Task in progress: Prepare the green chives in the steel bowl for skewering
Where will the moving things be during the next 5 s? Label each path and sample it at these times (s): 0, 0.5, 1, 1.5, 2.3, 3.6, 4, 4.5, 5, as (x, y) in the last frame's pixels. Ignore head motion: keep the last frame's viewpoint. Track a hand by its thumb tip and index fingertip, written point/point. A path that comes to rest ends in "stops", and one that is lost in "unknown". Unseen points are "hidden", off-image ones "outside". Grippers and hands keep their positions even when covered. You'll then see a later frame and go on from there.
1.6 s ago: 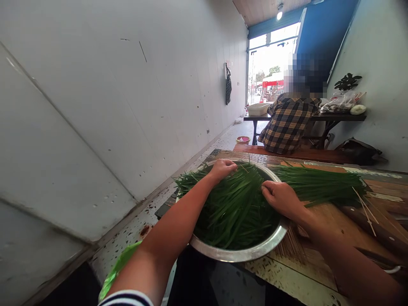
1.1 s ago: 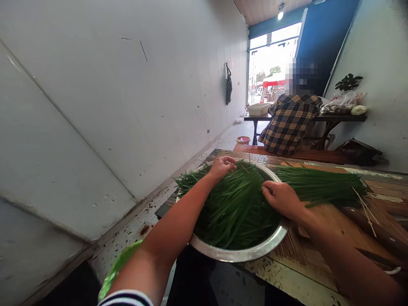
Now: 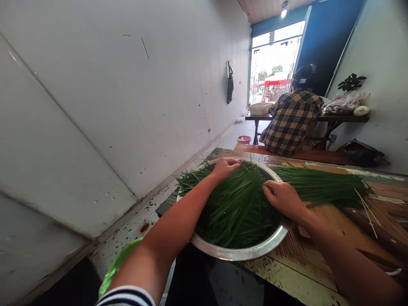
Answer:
left hand: (241, 165)/(241, 164) (240, 165)/(241, 164) (247, 174)/(249, 171) (236, 170)/(233, 169) (238, 165)/(240, 166) (239, 163)/(237, 165) (235, 169)/(236, 169) (240, 165)/(239, 166) (237, 168)/(241, 165)

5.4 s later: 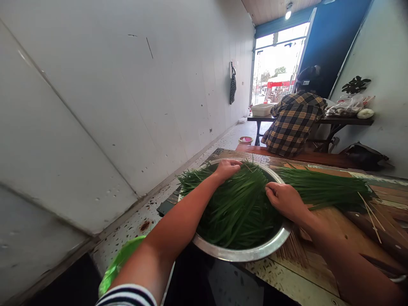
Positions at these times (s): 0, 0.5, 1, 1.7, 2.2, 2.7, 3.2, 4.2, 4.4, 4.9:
small bunch of green chives: (236, 174) (236, 174) (229, 174) (237, 180) (235, 176) (229, 175) (225, 173) (217, 172) (228, 176) (227, 178)
left hand: (238, 168)/(242, 165) (237, 168)/(243, 166) (237, 163)/(238, 164) (241, 174)/(239, 175) (238, 167)/(240, 168) (232, 170)/(232, 172) (229, 164)/(225, 172) (219, 164)/(219, 164) (232, 169)/(225, 169) (232, 172)/(230, 172)

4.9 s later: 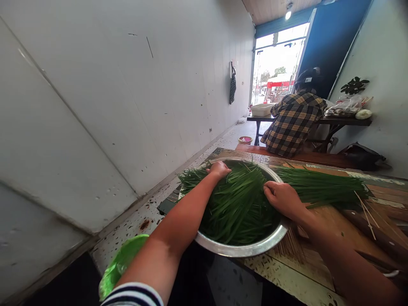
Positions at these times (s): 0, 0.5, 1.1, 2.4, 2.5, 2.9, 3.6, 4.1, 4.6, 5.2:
small bunch of green chives: (227, 177) (232, 170) (228, 174) (235, 174) (236, 174) (235, 174) (235, 173) (235, 174) (236, 174) (230, 171)
left hand: (231, 172)/(229, 171) (236, 163)/(237, 162) (231, 166)/(229, 161) (241, 167)/(242, 166) (243, 166)/(243, 166) (240, 165)/(241, 166) (240, 166)/(242, 165) (239, 166)/(241, 165) (240, 167)/(243, 165) (237, 164)/(236, 164)

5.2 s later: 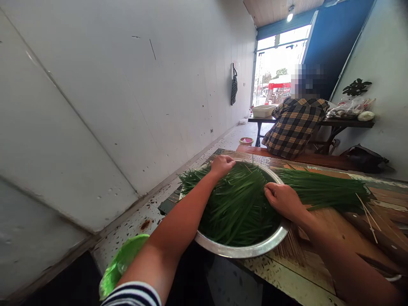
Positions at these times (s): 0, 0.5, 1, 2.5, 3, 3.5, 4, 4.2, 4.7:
small bunch of green chives: (231, 172) (234, 174) (236, 175) (228, 178) (235, 175) (237, 175) (237, 175) (241, 179) (237, 179)
left hand: (238, 165)/(237, 165) (239, 167)/(238, 168) (241, 168)/(242, 167) (230, 175)/(229, 174) (241, 167)/(241, 170) (242, 167)/(243, 167) (243, 168)/(244, 167) (248, 176)/(251, 174) (241, 174)/(240, 175)

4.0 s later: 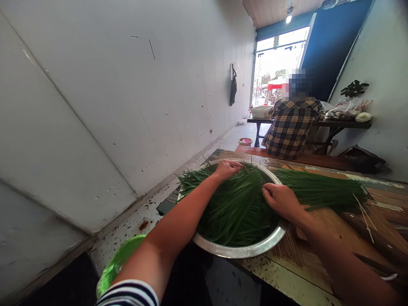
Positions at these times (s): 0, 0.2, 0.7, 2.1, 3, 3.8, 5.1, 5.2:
left hand: (241, 169)/(242, 167) (246, 176)/(249, 175) (240, 175)/(239, 175) (242, 169)/(240, 170) (243, 170)/(242, 168) (238, 174)/(236, 174) (243, 168)/(243, 167) (243, 168)/(243, 166)

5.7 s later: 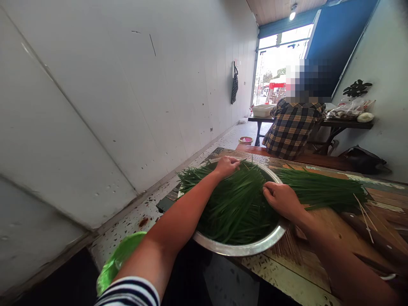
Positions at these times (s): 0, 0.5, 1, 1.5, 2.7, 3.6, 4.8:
left hand: (240, 163)/(241, 165) (239, 164)/(240, 167) (240, 166)/(242, 167) (240, 166)/(242, 165) (236, 165)/(236, 164) (239, 166)/(242, 166) (235, 174)/(234, 172)

